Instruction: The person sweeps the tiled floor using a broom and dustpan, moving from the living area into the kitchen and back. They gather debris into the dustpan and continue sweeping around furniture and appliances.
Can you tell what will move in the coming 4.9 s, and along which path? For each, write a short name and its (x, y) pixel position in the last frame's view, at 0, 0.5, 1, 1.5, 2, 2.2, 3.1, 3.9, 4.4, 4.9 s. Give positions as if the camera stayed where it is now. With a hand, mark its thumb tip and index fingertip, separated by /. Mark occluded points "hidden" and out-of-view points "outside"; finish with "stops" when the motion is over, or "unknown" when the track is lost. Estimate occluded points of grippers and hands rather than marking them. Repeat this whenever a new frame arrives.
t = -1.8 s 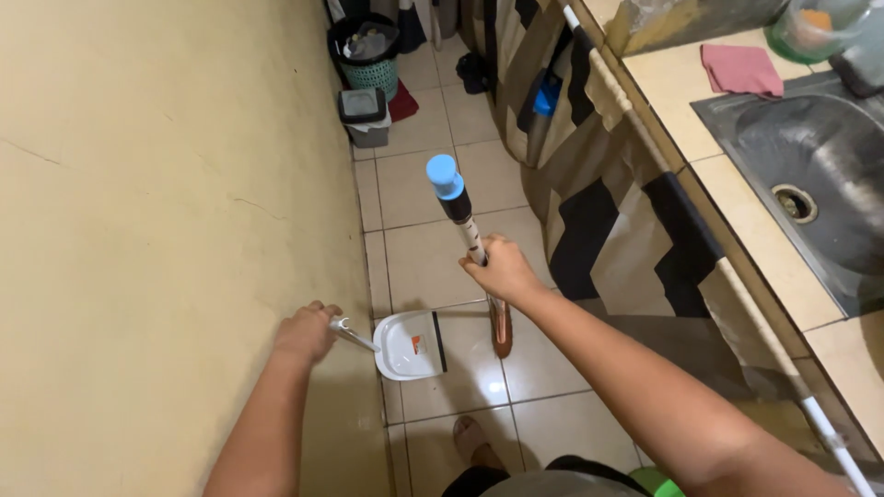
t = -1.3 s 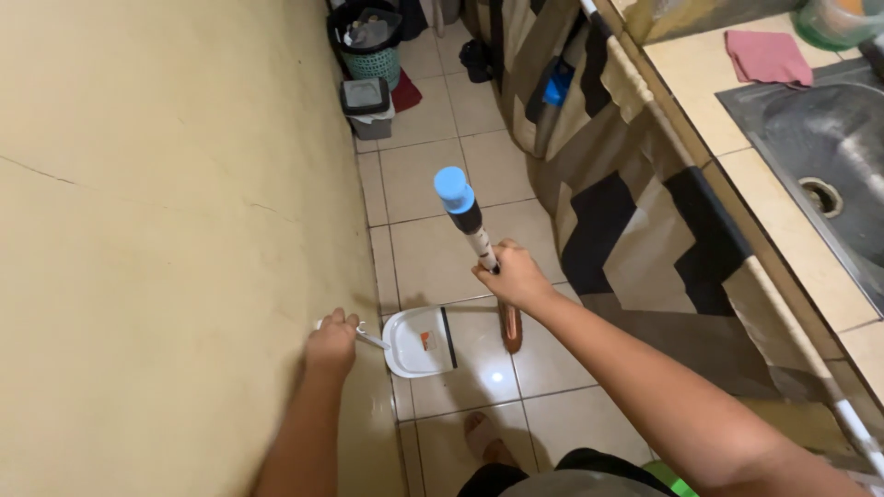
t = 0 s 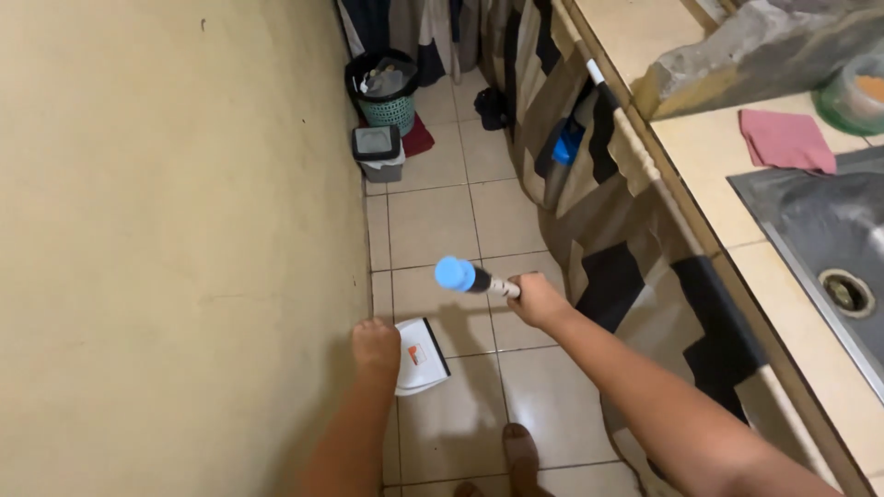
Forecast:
broom with blue-capped handle: (504, 287) (492, 221) (511, 212) (545, 198) (523, 158) (502, 161) (452, 124) (474, 167) (432, 242) (406, 271)
white long-handled dustpan: (417, 356) (430, 333) (390, 329) (432, 330) (415, 300) (412, 274) (393, 255) (408, 296) (430, 382) (418, 414)
left hand: (384, 335)/(381, 331) (413, 312)/(410, 306) (424, 308)/(419, 297) (405, 306)/(400, 298) (383, 273)/(377, 267) (389, 255)/(383, 246) (378, 236)/(375, 230) (387, 295)/(385, 302) (409, 364)/(406, 359) (380, 420)/(378, 417)
right hand: (508, 297)/(508, 291) (479, 229)/(492, 247) (477, 227)/(477, 244) (511, 209)/(505, 224) (504, 170)/(507, 181) (490, 169)/(499, 178) (428, 137)/(426, 151) (463, 176)/(472, 186) (421, 260)/(435, 268) (394, 290)/(409, 295)

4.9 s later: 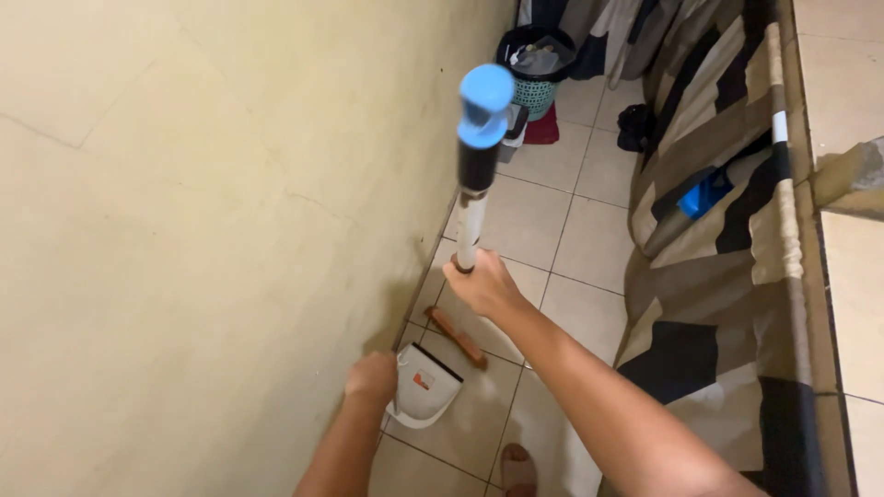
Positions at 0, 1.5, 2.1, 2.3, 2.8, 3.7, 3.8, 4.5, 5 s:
broom with blue-capped handle: (467, 253) (413, 273) (437, 273) (495, 230) (588, 111) (589, 28) (586, 26) (557, 17) outside
white long-handled dustpan: (421, 387) (419, 394) (414, 396) (421, 371) (465, 279) (486, 207) (490, 204) (489, 195) (497, 196)
left hand: (386, 373)/(386, 369) (370, 390)/(369, 384) (376, 368)/(372, 368) (390, 336)/(386, 339) (440, 225)/(437, 228) (474, 100)/(475, 104) (471, 96)/(471, 99) (478, 46)/(476, 45) outside
right hand: (448, 265)/(459, 277) (405, 291)/(420, 291) (419, 301)/(432, 310) (467, 256)/(473, 266) (559, 131)/(561, 139) (567, 39)/(569, 48) (566, 37)/(568, 46) (546, 26)/(548, 32) outside

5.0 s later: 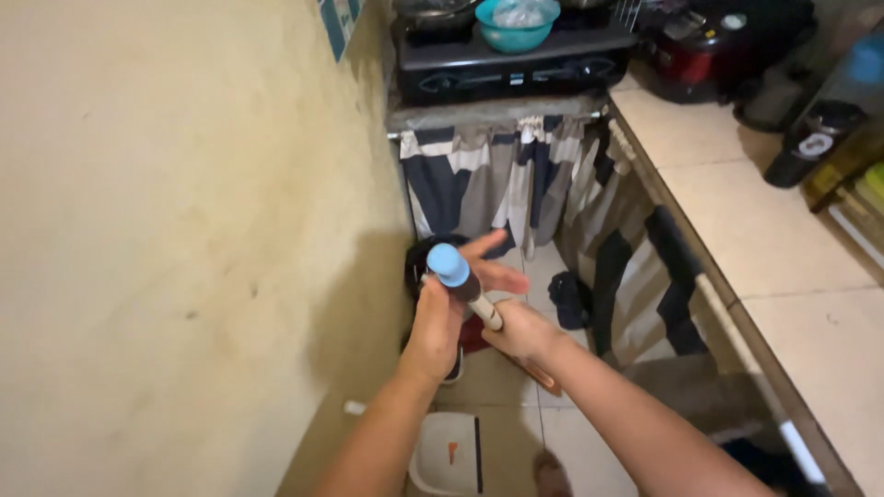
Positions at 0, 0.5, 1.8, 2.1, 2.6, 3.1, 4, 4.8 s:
broom with blue-capped handle: (488, 313) (526, 172) (542, 266) (517, 313) (530, 368) (519, 341) (475, 414) (488, 388)
left hand: (434, 283)/(499, 251) (572, 149)/(560, 157) (587, 242)/(570, 251) (572, 301)/(543, 310) (578, 377)/(550, 369) (567, 346)/(526, 353) (392, 421)/(389, 414) (399, 437)/(399, 442)
right hand: (486, 332)/(484, 324) (523, 196)/(518, 184) (522, 287)/(514, 281) (507, 332)/(501, 320) (515, 359)/(505, 351) (511, 371)/(507, 366) (499, 424)/(492, 417) (505, 396)/(509, 397)

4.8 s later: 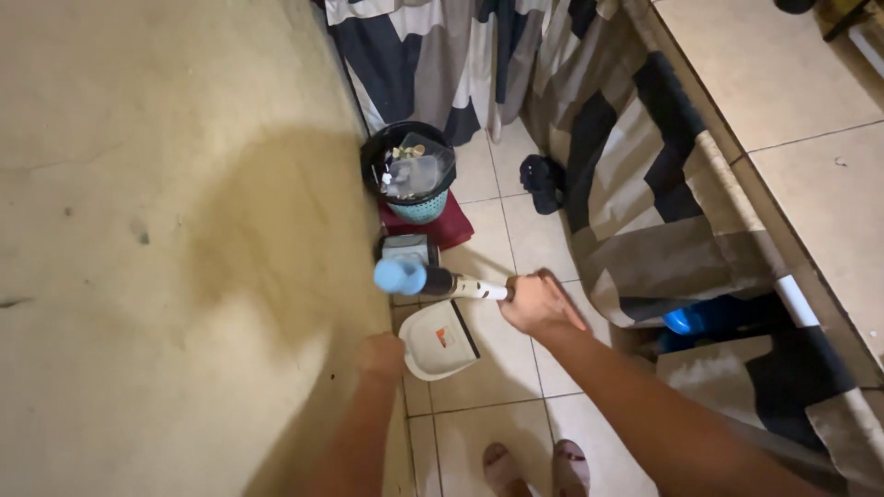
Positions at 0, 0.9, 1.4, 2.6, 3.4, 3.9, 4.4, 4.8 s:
broom with blue-capped handle: (486, 291) (384, 287) (363, 313) (348, 343) stops
white long-handled dustpan: (437, 341) (436, 391) (444, 426) outside (617, 431) (591, 306) (544, 204) (470, 151)
left hand: (392, 350)/(393, 354) (394, 434)/(396, 429) (378, 487)/(380, 485) outside outside (558, 426)/(552, 401) (567, 215)/(552, 203) (463, 41)/(445, 44)
right hand: (504, 295)/(508, 295) (377, 307)/(406, 310) (358, 335)/(377, 319) outside outside (595, 489)/(583, 441) (590, 241)/(577, 198) (484, 163)/(473, 130)

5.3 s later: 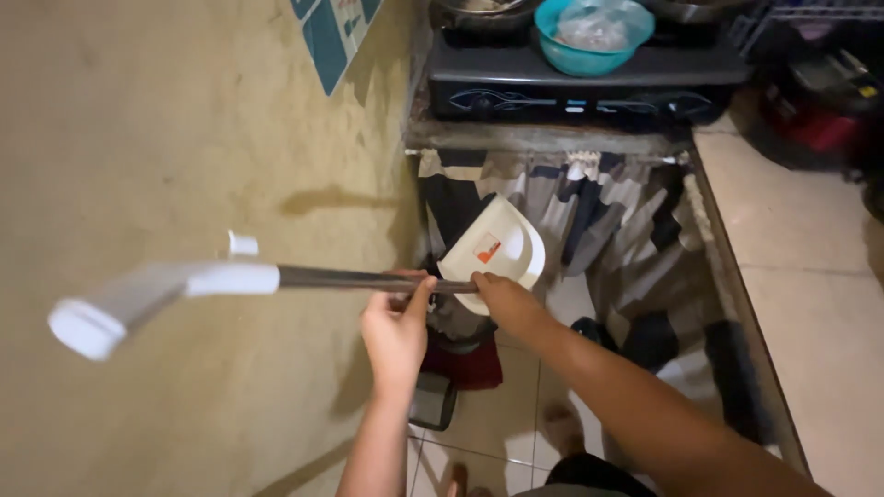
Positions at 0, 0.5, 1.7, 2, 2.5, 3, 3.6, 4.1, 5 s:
white long-handled dustpan: (493, 254) (485, 241) (463, 208) (439, 217) (423, 206) (422, 192) (476, 249) (523, 337) outside
left hand: (430, 281)/(422, 278) (446, 264)/(432, 289) (453, 257)/(437, 255) (441, 257)/(425, 263) (451, 252)/(435, 259) (447, 246)/(434, 253) (453, 287)/(447, 290) (498, 330)/(499, 329) outside
right hand: (480, 295)/(477, 282) (471, 261)/(465, 262) (458, 225)/(445, 224) (470, 145)/(469, 103) (456, 190)/(450, 160) (476, 170)/(475, 127) (469, 243)/(459, 229) (548, 301)/(537, 287) outside/(531, 484)

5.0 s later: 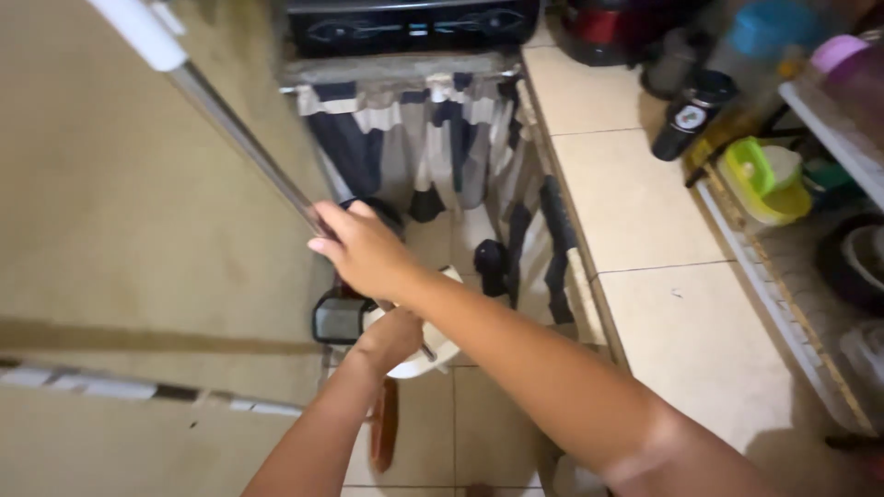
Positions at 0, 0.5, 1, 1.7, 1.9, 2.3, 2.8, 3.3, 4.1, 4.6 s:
broom with blue-capped handle: (180, 393) (180, 393) (180, 393) (180, 393) (180, 393) (180, 393) (180, 393) (187, 382) outside outside
white long-handled dustpan: (428, 334) (306, 495) outside outside outside outside (365, 495) stops
left hand: (403, 340)/(409, 329) (174, 466)/(160, 446) outside outside outside outside (148, 405)/(126, 383) (146, 332)/(149, 344) outside outside
right hand: (313, 245)/(314, 213) (168, 419)/(185, 402) outside outside outside outside (139, 478)/(107, 439) (188, 398)/(187, 353) (303, 490)/(304, 477) outside

